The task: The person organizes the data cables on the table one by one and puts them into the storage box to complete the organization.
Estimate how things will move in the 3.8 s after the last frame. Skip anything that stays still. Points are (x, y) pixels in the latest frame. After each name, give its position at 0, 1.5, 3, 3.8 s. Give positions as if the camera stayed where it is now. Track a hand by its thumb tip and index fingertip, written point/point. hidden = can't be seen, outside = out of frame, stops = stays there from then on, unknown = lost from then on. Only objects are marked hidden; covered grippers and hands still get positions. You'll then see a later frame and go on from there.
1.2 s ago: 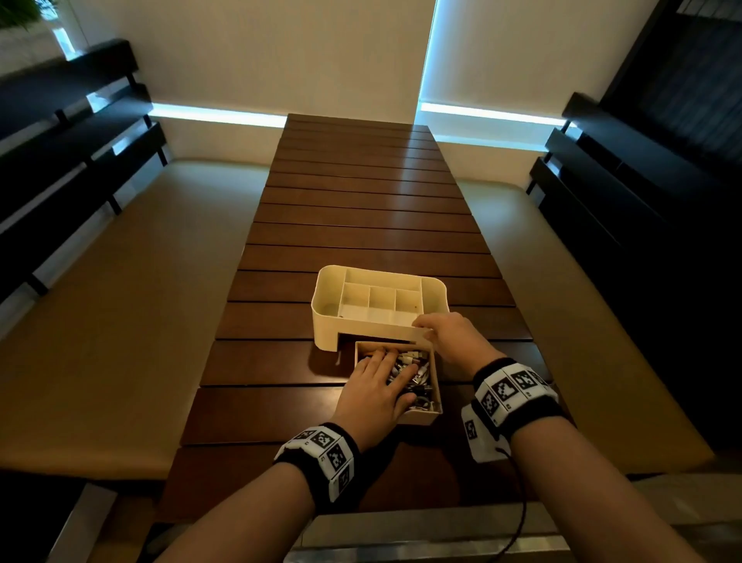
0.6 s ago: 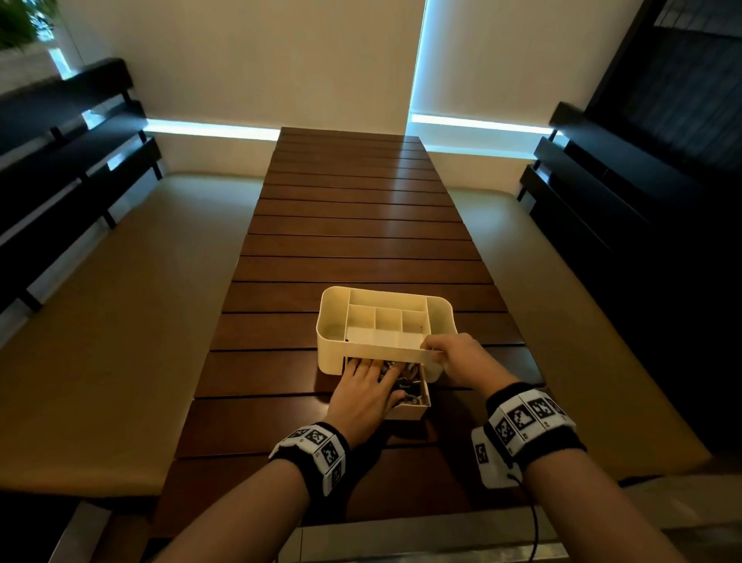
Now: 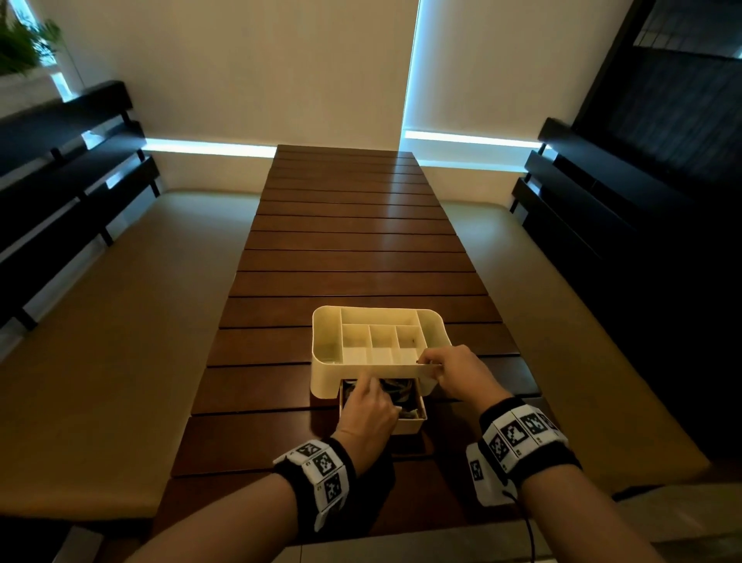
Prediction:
cream compartment storage box: (380, 346) (377, 353) (368, 284) (369, 286)
small drawer filled with cables: (387, 404) (376, 401) (368, 321) (367, 321)
left hand: (378, 426)/(366, 420) (335, 419)/(347, 372) (351, 316)/(346, 265) (343, 321)/(339, 280)
right hand: (433, 367)/(417, 367) (406, 395)/(408, 368) (386, 306)/(397, 264) (395, 315)/(398, 292)

